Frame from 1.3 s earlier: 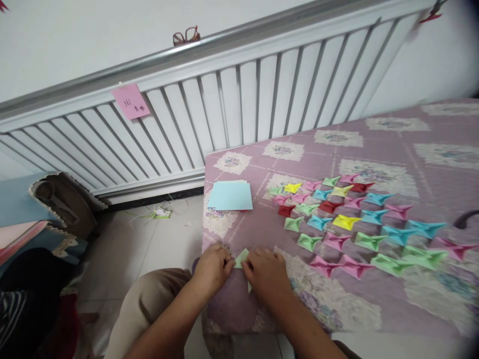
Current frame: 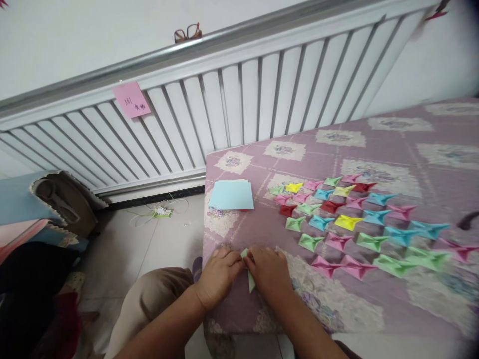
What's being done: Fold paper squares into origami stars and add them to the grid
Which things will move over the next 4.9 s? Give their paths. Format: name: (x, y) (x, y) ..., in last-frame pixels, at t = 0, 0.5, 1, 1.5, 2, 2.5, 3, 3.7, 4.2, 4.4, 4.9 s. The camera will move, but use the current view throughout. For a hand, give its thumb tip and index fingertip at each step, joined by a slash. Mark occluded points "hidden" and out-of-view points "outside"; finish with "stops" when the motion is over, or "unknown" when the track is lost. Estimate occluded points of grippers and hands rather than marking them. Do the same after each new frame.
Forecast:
left hand: (242, 270)/(247, 265) (239, 275)/(251, 265) (231, 279)/(242, 266) (228, 274)/(235, 266) (240, 269)/(241, 265) (240, 267)/(240, 266) (240, 264)/(242, 261) (240, 262)/(247, 263) (243, 261)/(249, 261) (242, 260)/(248, 257) (250, 271)/(255, 265)
right hand: (248, 255)/(251, 259) (254, 249)/(252, 252) (253, 267)/(243, 260) (257, 269)/(243, 261) (258, 274)/(242, 259) (259, 275)/(243, 261) (254, 271)/(243, 260) (254, 269)/(250, 277) (262, 263)/(260, 266) (263, 262)/(258, 261) (263, 259)/(261, 263)

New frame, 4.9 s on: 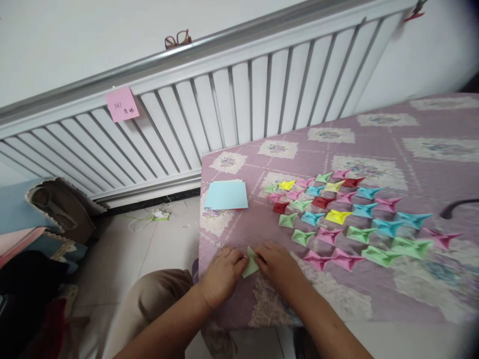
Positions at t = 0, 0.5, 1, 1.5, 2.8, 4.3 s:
left hand: (245, 268)/(250, 262) (239, 261)/(247, 258) (243, 267)/(250, 261) (246, 271)/(247, 261) (240, 283)/(253, 268) (239, 290)/(249, 279)
right hand: (258, 256)/(256, 260) (259, 261)/(258, 267) (258, 267)/(254, 267) (265, 266)/(259, 269) (275, 290)/(261, 269) (252, 261)/(252, 260)

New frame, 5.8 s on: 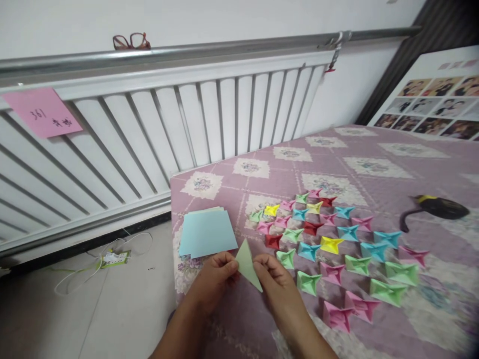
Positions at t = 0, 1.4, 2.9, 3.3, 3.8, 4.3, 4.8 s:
light green folded paper: (246, 264) (248, 272) (243, 275) (246, 278) (250, 287) (247, 282) (250, 280)
left hand: (239, 260)/(233, 271) (240, 268)/(233, 275) (234, 265)/(230, 272) (243, 271)/(239, 279) (244, 286)/(254, 275) (246, 282)/(246, 282) (244, 277)/(248, 280)
right hand: (253, 259)/(253, 269) (253, 262)/(249, 271) (253, 279)/(237, 274) (251, 283)/(240, 282) (255, 288)/(255, 296) (255, 278)/(257, 291) (254, 274)/(256, 288)

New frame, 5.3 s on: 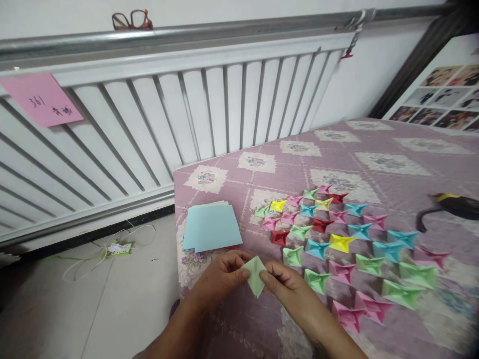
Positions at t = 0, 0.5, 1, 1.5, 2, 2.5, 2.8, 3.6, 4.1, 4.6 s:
left hand: (252, 271)/(244, 276) (254, 268)/(245, 272) (258, 273)/(253, 258) (258, 279)/(261, 279) (257, 292)/(262, 285) (254, 292)/(260, 287) (254, 289)/(259, 290) (252, 272)/(252, 278) (247, 266)/(247, 276) (254, 271)/(256, 273)
right hand: (259, 271)/(262, 287) (258, 268)/(264, 280) (260, 264)/(262, 276) (261, 261)/(261, 269) (262, 259)/(267, 264) (262, 260)/(263, 270) (266, 257)/(268, 270) (262, 261)/(267, 276) (262, 259)/(268, 275) (266, 255)/(268, 269)

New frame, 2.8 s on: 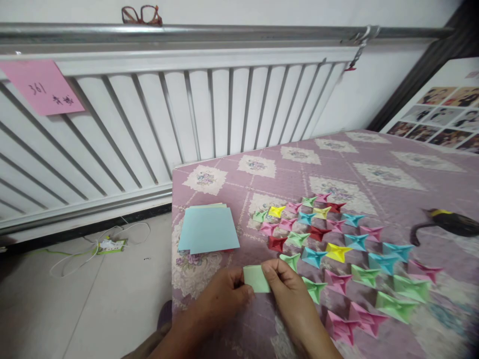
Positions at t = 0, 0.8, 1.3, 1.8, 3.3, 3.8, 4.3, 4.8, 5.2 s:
light green folded paper: (256, 279) (254, 284) (254, 283) (255, 277) (252, 271) (253, 270) (246, 268) (251, 287) (248, 290)
left hand: (249, 295)/(254, 296) (248, 277)/(248, 284) (243, 271)/(243, 281) (250, 276)/(252, 278) (248, 277)/(249, 285) (246, 280)/(250, 286) (235, 260)/(231, 276) (243, 281)/(244, 283) (238, 288)/(241, 284)
right hand: (263, 263)/(264, 276) (259, 267)/(263, 282) (259, 265)/(264, 282) (263, 260)/(264, 275) (253, 264)/(252, 272) (249, 267)/(246, 268) (254, 263)/(256, 278) (252, 267)/(252, 275) (253, 271)/(251, 272)

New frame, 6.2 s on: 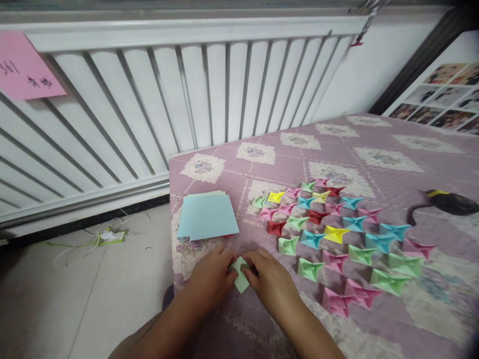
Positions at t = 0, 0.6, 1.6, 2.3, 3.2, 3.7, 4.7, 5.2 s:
left hand: (232, 270)/(235, 267) (228, 269)/(232, 268) (232, 267)/(234, 272) (232, 278)/(233, 281) (233, 292)/(240, 276) (229, 301)/(238, 281) (230, 274)/(226, 279) (230, 274)/(231, 268)
right hand: (248, 267)/(243, 267) (249, 269)/(249, 272) (248, 271)/(246, 277) (249, 277)/(248, 284) (253, 285)/(245, 283) (257, 296)/(237, 283) (247, 274)/(248, 266) (245, 272)/(244, 265)

